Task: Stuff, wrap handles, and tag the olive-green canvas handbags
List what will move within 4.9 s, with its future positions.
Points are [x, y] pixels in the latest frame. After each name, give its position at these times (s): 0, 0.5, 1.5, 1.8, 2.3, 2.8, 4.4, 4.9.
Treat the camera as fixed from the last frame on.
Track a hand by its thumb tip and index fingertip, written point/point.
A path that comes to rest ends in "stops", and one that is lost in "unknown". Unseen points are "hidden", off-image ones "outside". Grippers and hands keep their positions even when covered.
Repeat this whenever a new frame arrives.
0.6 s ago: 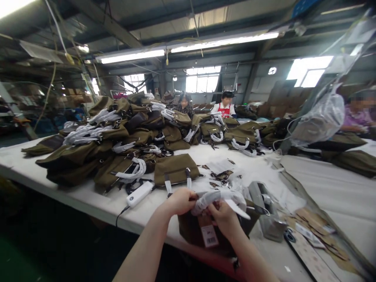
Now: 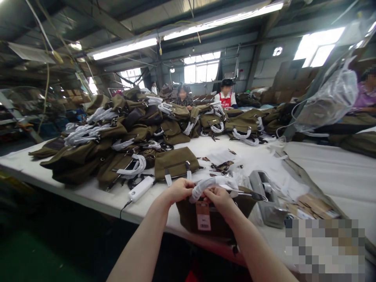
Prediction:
brown cardboard hang tag with barcode: [203, 216] [203, 212] [204, 213] [200, 217] [193, 224] stops
left hand: [197, 193]/[201, 195] [200, 195]/[204, 196] [203, 191]/[206, 194] [189, 185]/[189, 182] [228, 234]/[229, 221] [235, 224]/[237, 222] [226, 234]/[220, 221] outside
right hand: [201, 188]/[203, 196] [201, 189]/[203, 195] [205, 189]/[204, 191] [212, 204]/[209, 197] [242, 227]/[246, 221] [243, 229]/[240, 228] [280, 252]/[278, 255] unknown

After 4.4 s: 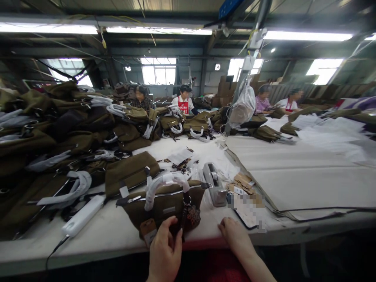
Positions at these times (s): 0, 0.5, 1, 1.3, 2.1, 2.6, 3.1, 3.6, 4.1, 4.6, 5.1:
leopard-print bag charm with key ring: [191, 215] [191, 215] [191, 215] [189, 218] [190, 220] [189, 222] [189, 225] [189, 223] [191, 219] [188, 219] [186, 219]
left hand: [178, 231]/[174, 220] [218, 264]/[223, 252] [207, 259]/[208, 253] [181, 219]/[181, 209] [184, 220]/[186, 215] [186, 220]/[186, 219] [181, 212]/[185, 221] [185, 210]/[185, 220] [185, 226]/[187, 217] [179, 220]/[181, 213] [179, 217]/[184, 211]

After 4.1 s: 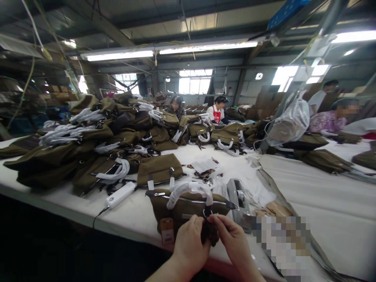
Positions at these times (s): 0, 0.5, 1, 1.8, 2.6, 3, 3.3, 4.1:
leopard-print bag charm with key ring: [209, 230] [206, 228] [204, 228] [203, 228] [200, 229] [203, 229] [205, 231] [207, 230]
left hand: [202, 234]/[205, 226] [198, 225]/[201, 219] [198, 222]/[204, 219] [198, 217]/[201, 221] [197, 207]/[196, 207] [198, 216]/[204, 219] [201, 218]/[206, 220] [204, 216]/[207, 217]
right hand: [213, 218]/[209, 220] [208, 218]/[208, 222] [210, 225]/[205, 230] [206, 220]/[204, 225] [209, 219]/[207, 222] [209, 218]/[208, 222] [209, 220]/[208, 224] [210, 213]/[208, 218]

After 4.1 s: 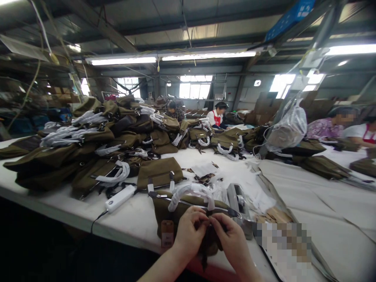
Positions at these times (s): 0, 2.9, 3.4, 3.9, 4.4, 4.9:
leopard-print bag charm with key ring: [208, 235] [212, 250] [212, 249] [212, 246] [211, 242] [213, 247]
right hand: [211, 218]/[209, 223] [221, 232]/[222, 238] [221, 232]/[220, 238] [219, 227]/[219, 236] [222, 240]/[223, 245] [215, 248]/[217, 250]

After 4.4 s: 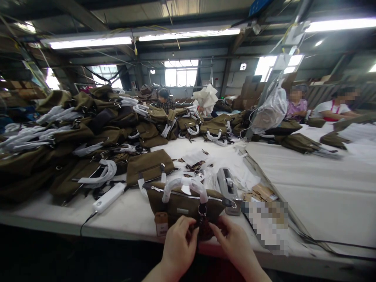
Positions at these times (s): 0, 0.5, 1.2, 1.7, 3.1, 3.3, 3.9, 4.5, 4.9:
leopard-print bag charm with key ring: [203, 227] [205, 231] [204, 230] [194, 218] [193, 218] [193, 218] [192, 223] [187, 225] [187, 228]
white tissue paper sheet: hidden hidden hidden hidden [244, 178] [237, 215] [228, 251] [203, 248] [205, 239]
left hand: [194, 229]/[198, 226] [199, 236]/[204, 233] [208, 228]/[209, 225] [196, 214]/[195, 215] unknown
right hand: [212, 223]/[214, 227] [207, 231]/[208, 233] [207, 240]/[204, 231] [222, 223]/[222, 230] [261, 177]/[263, 174] [264, 224]/[260, 216] [241, 256]/[247, 271] [220, 241]/[214, 228] [216, 234]/[215, 218]

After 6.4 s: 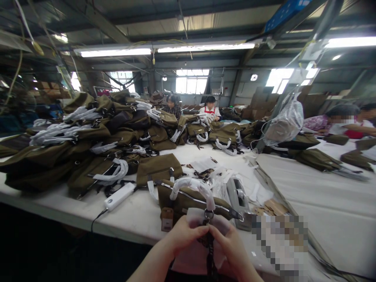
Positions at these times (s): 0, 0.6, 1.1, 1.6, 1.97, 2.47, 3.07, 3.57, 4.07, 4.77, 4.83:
leopard-print bag charm with key ring: [208, 236] [211, 230] [208, 238] [203, 248] [198, 260] hidden hidden hidden hidden hidden hidden
white tissue paper sheet: [203, 244] [207, 246] [208, 245] [205, 243] [206, 237] [206, 230] [207, 234] stops
left hand: [210, 228]/[212, 225] [214, 231]/[213, 222] [210, 236]/[216, 224] [215, 231]/[215, 225] [214, 231]/[216, 226] [205, 229]/[206, 226] [213, 232]/[210, 224] [215, 224]/[211, 229] stops
right hand: [208, 225]/[205, 218] [219, 229]/[221, 233] [209, 233]/[209, 236] [208, 227]/[205, 228] [210, 221]/[212, 230] [205, 218]/[206, 225] [208, 217]/[206, 225] [212, 215]/[210, 230] [255, 205]/[254, 207] [252, 220]/[251, 225] [252, 221]/[252, 229]

